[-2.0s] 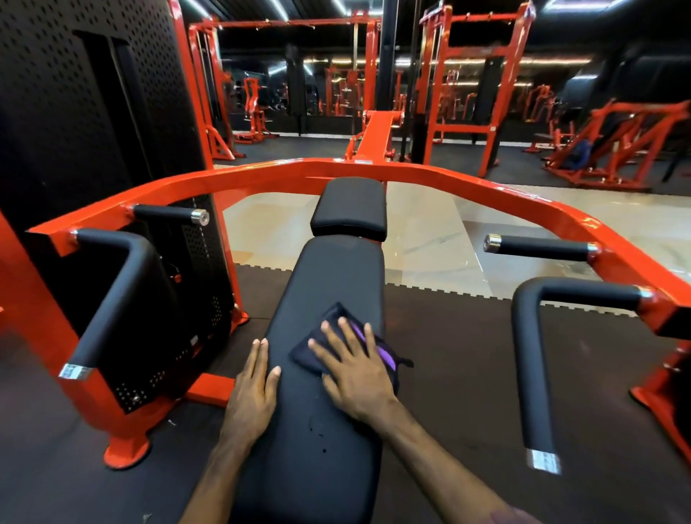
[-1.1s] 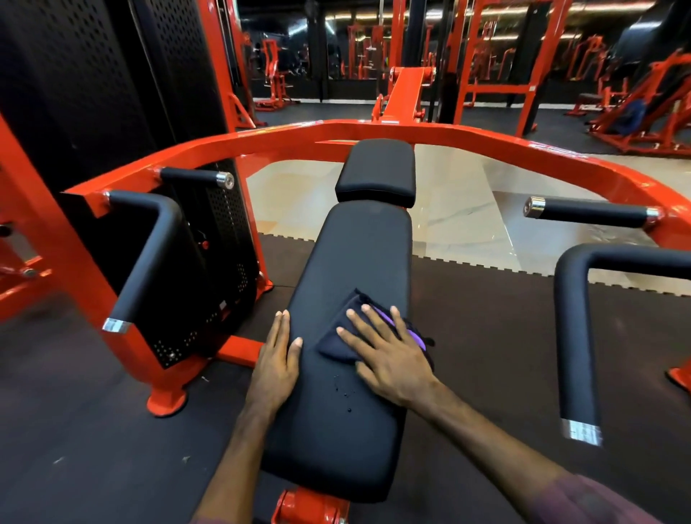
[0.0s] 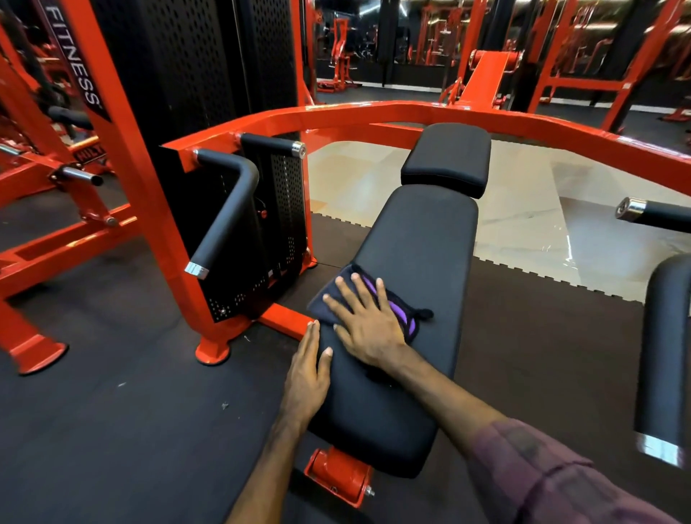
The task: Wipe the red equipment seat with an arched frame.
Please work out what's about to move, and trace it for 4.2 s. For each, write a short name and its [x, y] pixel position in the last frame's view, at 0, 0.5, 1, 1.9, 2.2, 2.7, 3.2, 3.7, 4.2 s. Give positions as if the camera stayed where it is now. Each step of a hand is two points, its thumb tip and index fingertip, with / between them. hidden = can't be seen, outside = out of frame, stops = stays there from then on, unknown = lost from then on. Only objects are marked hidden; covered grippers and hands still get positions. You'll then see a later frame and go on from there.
dark blue and purple cleaning cloth: [362, 307] [370, 330] [410, 351] [406, 394] [384, 413] [376, 420] [352, 409] [328, 337] [362, 304]
left hand: [328, 349]/[314, 325] [324, 356]/[313, 330] [322, 357]/[312, 331] [316, 374]/[304, 349] [313, 377]/[302, 353] [296, 392]/[295, 371] [278, 408]/[285, 396] [279, 407]/[272, 384] [326, 373]/[319, 347]
right hand: [340, 325]/[333, 295] [360, 351]/[346, 319] [400, 376]/[384, 339] [400, 418]/[386, 378] [375, 448]/[351, 409] [365, 456]/[334, 424] [347, 443]/[317, 418] [305, 349]/[304, 327] [347, 315]/[347, 293]

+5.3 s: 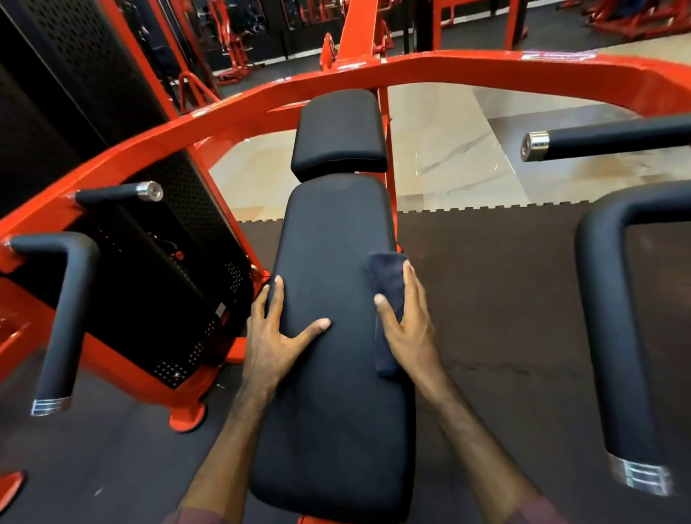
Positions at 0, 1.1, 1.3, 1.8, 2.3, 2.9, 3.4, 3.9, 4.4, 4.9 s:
dark blue and purple cleaning cloth: [389, 308] [365, 194] [372, 191] [309, 193] [291, 239] [284, 260] [272, 314] [269, 334] [260, 428] [274, 455]
left hand: [325, 321]/[278, 278] [322, 322]/[273, 276] [322, 323]/[272, 277] [321, 321]/[271, 276] [307, 346]/[254, 317] [292, 382]/[244, 363] [286, 409]/[239, 391] [286, 467]/[238, 436] outside/[232, 504] outside
right hand: [383, 296]/[409, 266] [327, 181]/[345, 173] [351, 180]/[365, 174] [278, 205]/[291, 193] [263, 273]/[278, 257] [251, 296]/[267, 280] [245, 348]/[258, 327] [232, 376]/[249, 350] [236, 488]/[245, 452] [272, 516]/[248, 513]

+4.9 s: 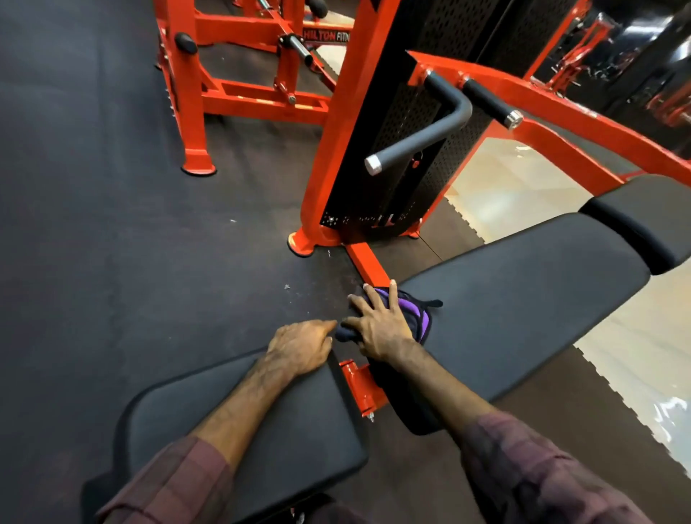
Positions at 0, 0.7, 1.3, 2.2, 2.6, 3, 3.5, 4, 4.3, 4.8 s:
dark blue and purple cleaning cloth: [389, 318] [423, 422] [430, 432] [507, 392] [517, 382] [363, 384] [8, 327] hidden hidden hidden
left hand: [329, 338]/[333, 326] [337, 355]/[335, 355] [372, 384]/[375, 348] [380, 389]/[393, 338] [375, 390]/[388, 349] [261, 383]/[265, 368] outside unknown
right hand: [356, 339]/[344, 322] [390, 422]/[381, 388] [421, 446]/[449, 416] [520, 378]/[538, 380] [539, 367]/[558, 367] [357, 397]/[376, 356] outside unknown

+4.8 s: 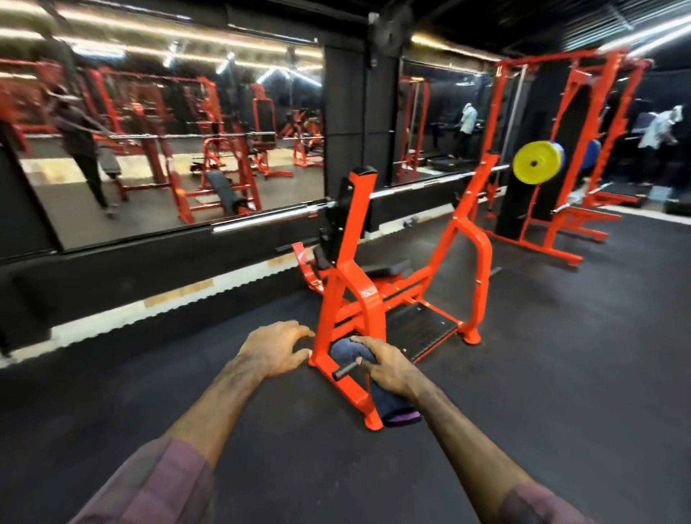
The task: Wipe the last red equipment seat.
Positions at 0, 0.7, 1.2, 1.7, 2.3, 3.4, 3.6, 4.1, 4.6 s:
dark blue and purple cleaning cloth: [380, 387] [191, 294] [168, 254] [223, 235] [282, 230] [318, 248] [317, 248] [319, 251] [325, 258]
left hand: [312, 352]/[315, 334] [131, 280]/[135, 272] [124, 242]/[128, 238] [193, 218]/[199, 216] [266, 216]/[273, 216] [318, 237]/[333, 235] [319, 243]/[335, 244] stops
right hand: [368, 366]/[359, 346] [178, 280]/[176, 271] [161, 245]/[161, 240] [223, 227]/[227, 223] [285, 224]/[292, 222] [321, 247]/[326, 252] [318, 246]/[323, 250] [317, 250]/[324, 252] [327, 255]/[331, 260]

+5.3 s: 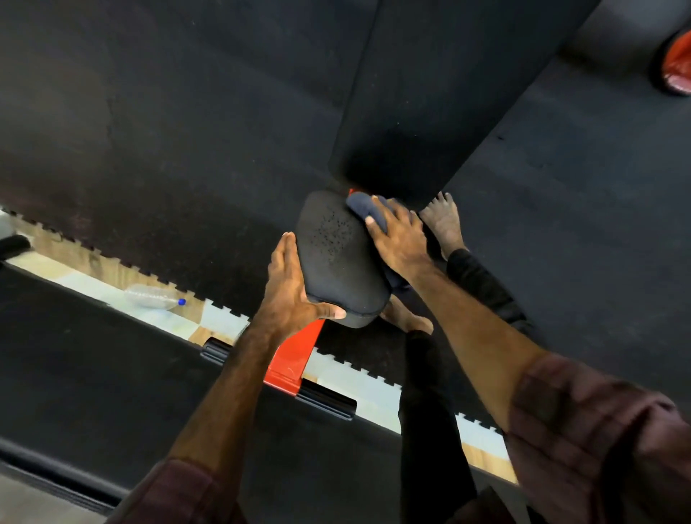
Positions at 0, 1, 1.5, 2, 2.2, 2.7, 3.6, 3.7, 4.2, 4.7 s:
dark blue and purple cleaning cloth: [382, 229] [348, 223] [345, 215] [337, 219] [326, 253] [344, 272] [356, 315] [353, 302] [377, 289] [391, 269]
left hand: [348, 316]/[290, 232] [350, 313]/[290, 233] [348, 313]/[282, 245] [345, 310]/[278, 248] [347, 313]/[279, 256] [342, 315]/[276, 265] [298, 305]/[277, 268] [310, 292]/[277, 263] [353, 317]/[284, 255] [352, 312]/[283, 250]
right hand: [363, 222]/[372, 198] [335, 239]/[332, 207] [324, 225]/[324, 193] [301, 231]/[303, 199] [313, 270]/[303, 235] [334, 297]/[324, 258] [346, 340]/[343, 304] [346, 316]/[358, 279] [388, 272]/[409, 255] [399, 249]/[415, 241]

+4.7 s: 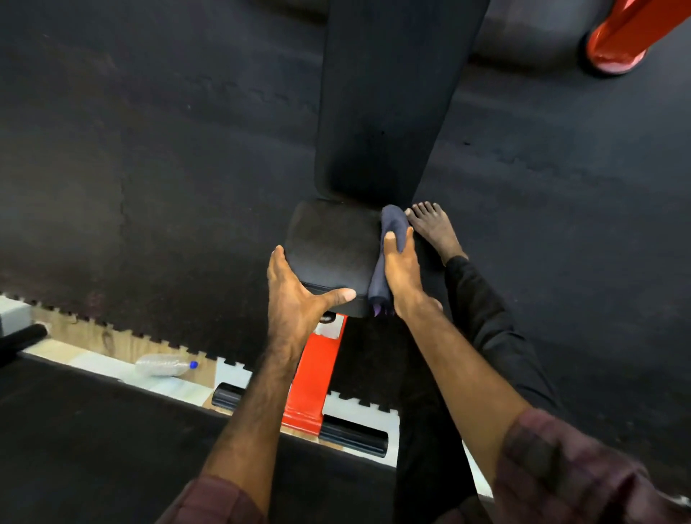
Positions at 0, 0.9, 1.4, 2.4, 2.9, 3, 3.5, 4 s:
dark blue and purple cleaning cloth: [387, 257] [387, 220] [350, 205] [298, 228] [296, 242] [296, 252] [282, 283] [326, 281]
left hand: [352, 292]/[278, 247] [353, 286]/[273, 247] [349, 283]/[270, 246] [348, 289]/[265, 260] [339, 290]/[268, 291] [339, 292]/[270, 295] [352, 314]/[311, 312] [338, 356]/[314, 340]
right hand: [389, 232]/[405, 228] [362, 195]/[369, 202] [320, 193]/[325, 196] [273, 237]/[281, 230] [270, 257]/[282, 246] [272, 264]/[281, 252] [297, 300]/[276, 298] [362, 313]/[326, 319]

